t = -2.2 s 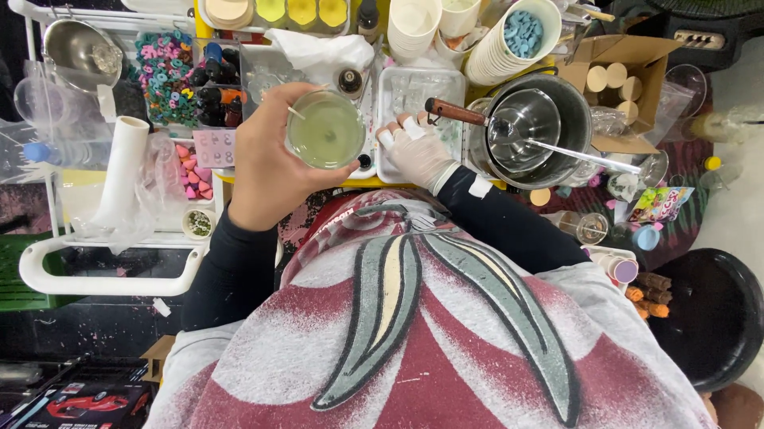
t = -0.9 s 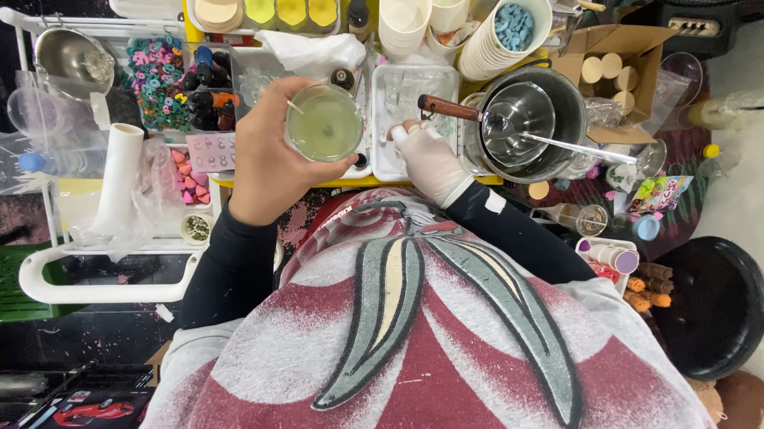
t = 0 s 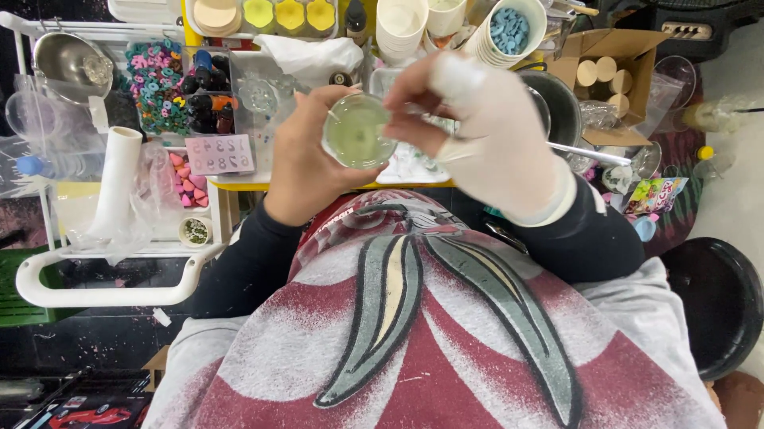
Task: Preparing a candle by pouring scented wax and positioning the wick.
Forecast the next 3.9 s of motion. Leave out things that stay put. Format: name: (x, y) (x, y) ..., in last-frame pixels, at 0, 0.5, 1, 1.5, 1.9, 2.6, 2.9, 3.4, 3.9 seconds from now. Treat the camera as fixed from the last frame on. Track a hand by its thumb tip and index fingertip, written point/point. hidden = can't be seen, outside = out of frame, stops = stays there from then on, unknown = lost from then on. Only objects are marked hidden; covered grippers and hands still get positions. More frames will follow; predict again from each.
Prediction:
glass cup of green wax: (359, 131) (360, 133) (364, 121) (370, 121) (376, 121) (371, 122) (325, 115) (261, 108) (253, 85)
white candle wick: (335, 118) hidden hidden hidden hidden (342, 110) (296, 93) (242, 65) (233, 40)
clear ice-like wax piece: (383, 131) (364, 123) hidden hidden hidden hidden hidden hidden hidden
left hand: (382, 161)/(352, 95) (400, 153)/(370, 85) (399, 146)/(359, 82) (398, 153)/(364, 84) (400, 153)/(367, 86) (390, 153)/(356, 86) (358, 155)/(325, 70) (278, 167)/(284, 68) (269, 149)/(277, 41)
right hand: (390, 132)/(402, 96) (352, 135)/(358, 108) (357, 131)/(366, 116) (366, 117)/(372, 113) (380, 145)/(386, 132) (489, 156)/(444, 128) (501, 168)/(462, 155) (381, 160)/(383, 151) (393, 146)/(389, 122)

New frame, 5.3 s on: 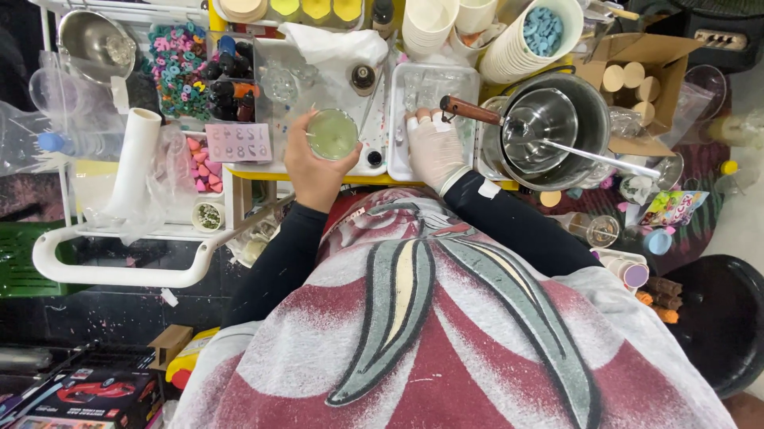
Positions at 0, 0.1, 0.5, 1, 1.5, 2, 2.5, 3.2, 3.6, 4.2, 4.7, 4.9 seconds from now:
glass cup of green wax: (332, 133) (330, 135) (329, 135) (330, 136) (326, 131) (325, 131) (346, 154) stops
white candle wick: (312, 135) (311, 137) (311, 143) (312, 147) (313, 146) hidden hidden hidden (338, 133) stops
clear ice-like wax piece: hidden hidden hidden hidden hidden hidden hidden (432, 152) (435, 158) (414, 177) (386, 168) (375, 160)
left hand: (356, 145)/(314, 113) (357, 146)/(314, 115) (356, 144)/(312, 126) (361, 152)/(304, 123) (342, 157)/(291, 114) (350, 149)/(291, 102) (366, 168)/(290, 114) (346, 158)/(300, 108) (329, 155)/(330, 140) (336, 173)/(337, 168) (343, 142)/(338, 143) (347, 139)/(343, 140)
right hand: (416, 148)/(410, 119) (416, 146)/(411, 115) (415, 149)/(416, 135) (418, 148)/(412, 125) (418, 148)/(419, 132) (417, 141)/(410, 124) (417, 147)/(421, 132) (445, 141)/(429, 141) (450, 153)/(436, 145) (425, 174)/(417, 168) (394, 171)/(389, 162) (378, 165)/(379, 154)

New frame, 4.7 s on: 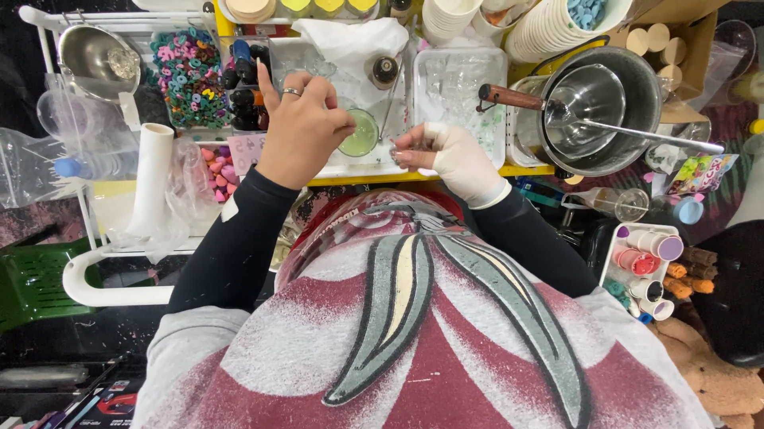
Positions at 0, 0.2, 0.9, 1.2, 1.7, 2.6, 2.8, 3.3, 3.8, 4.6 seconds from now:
left hand: (350, 130)/(345, 131) (353, 126)/(350, 128) (360, 120)/(352, 123) (361, 119)/(351, 126) (356, 118)/(350, 126) (362, 121)/(358, 122) stops
right hand: (403, 155)/(398, 146) (386, 150)/(387, 139) (376, 158)/(366, 148) (378, 151)/(369, 143) (379, 153)/(372, 149) (401, 133)/(394, 121) (408, 134)/(391, 123) (381, 145)/(378, 125) (365, 149)/(368, 131) (418, 132)/(422, 116)

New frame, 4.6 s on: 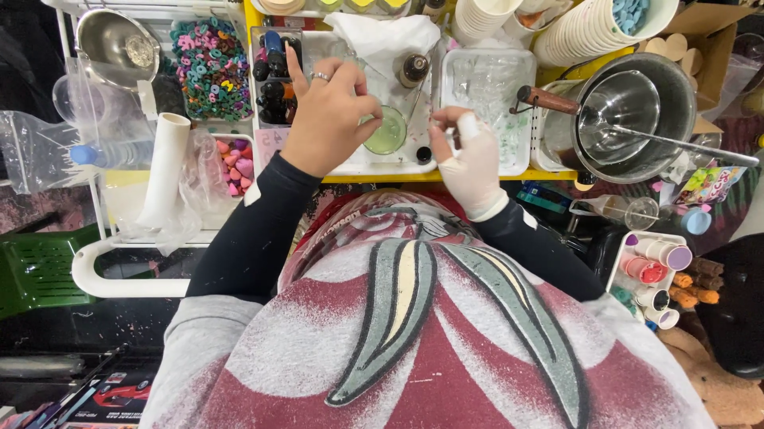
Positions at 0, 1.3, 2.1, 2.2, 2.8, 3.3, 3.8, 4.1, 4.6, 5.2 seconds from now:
clear ice-like wax piece: hidden hidden (462, 131) (437, 134) hidden hidden hidden hidden hidden hidden
right hand: (431, 131)/(437, 115) (444, 138)/(448, 120) (448, 136)/(456, 117) (426, 141)/(436, 122) (397, 143)/(399, 132) (397, 143)/(395, 133) (416, 150)/(410, 128) (418, 150)/(427, 129) (448, 145)/(453, 133) (450, 144)/(455, 132)

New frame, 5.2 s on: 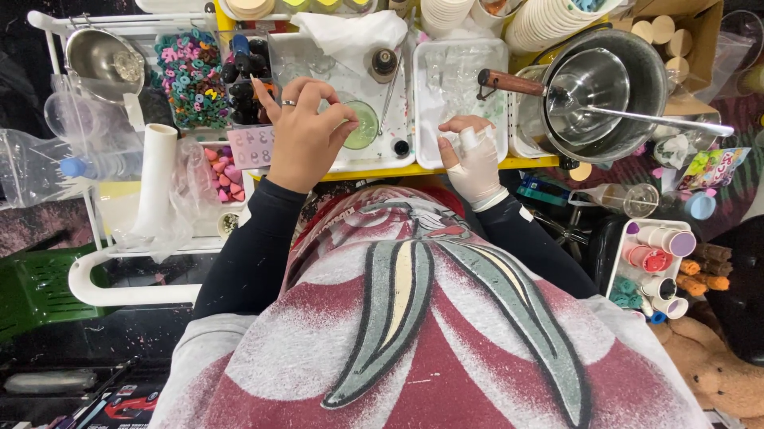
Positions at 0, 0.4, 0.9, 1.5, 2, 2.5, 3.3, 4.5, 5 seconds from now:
glass cup of green wax: (357, 125) (357, 125) (347, 127) (349, 123) (351, 126) (354, 127) (414, 104) (305, 122) (293, 124)
white candle wick: (357, 124) (350, 115) (346, 113) (338, 111) (337, 119) (339, 120) (348, 55) (289, 110) (277, 119)
left hand: (355, 123)/(349, 123) (367, 158)/(328, 82) (364, 151)/(289, 95) (373, 151)/(300, 95) (366, 148)/(308, 89) (370, 147)/(318, 89) (356, 122)/outside (338, 126)/(270, 95) (325, 127)/(260, 108)
right hand: (439, 141)/(443, 129) (450, 137)/(455, 125) (448, 139)/(450, 130) (430, 154)/(429, 142) (431, 154)/(429, 142) (432, 155)/(430, 144) (427, 152)/(424, 142) (443, 179)/(415, 163) (430, 180)/(415, 174)

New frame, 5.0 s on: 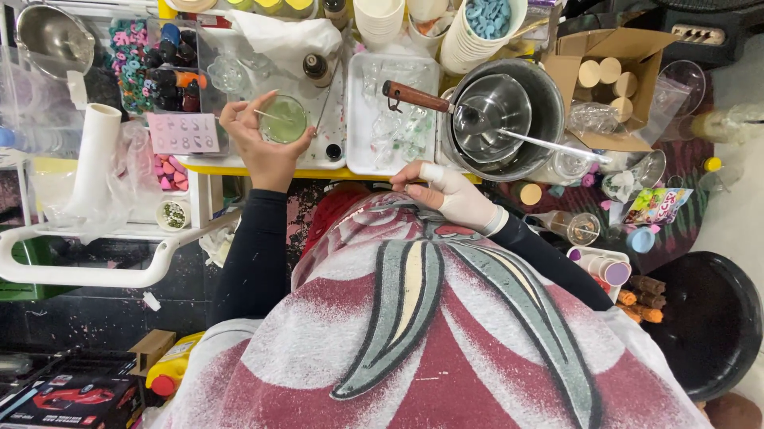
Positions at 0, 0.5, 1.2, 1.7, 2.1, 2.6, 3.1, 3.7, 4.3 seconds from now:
glass cup of green wax: (283, 120) (277, 119) (342, 116) stops
white paper tissue: (286, 38) (286, 38) (340, 48) outside (421, 118) (440, 149) (440, 173) (428, 167) (422, 171)
white candle wick: (266, 114) (261, 115) (321, 118) stops
left hand: (313, 129)/(249, 103) (307, 129)/(244, 101) (301, 29)/(298, 41) (300, 16)/outside (386, 169)/(386, 148) (420, 169)/(430, 144) (406, 170)/(435, 161) (416, 169)/(413, 161) (405, 164)/(413, 153)
right hand: (411, 190)/(397, 182) (397, 160)/(391, 153) (399, 180)/(380, 168) (412, 183)/(393, 174) (421, 165)/(419, 97) (435, 147)/(430, 153) (430, 165)/(429, 150) (436, 169)/(429, 145) (430, 155)/(436, 148)

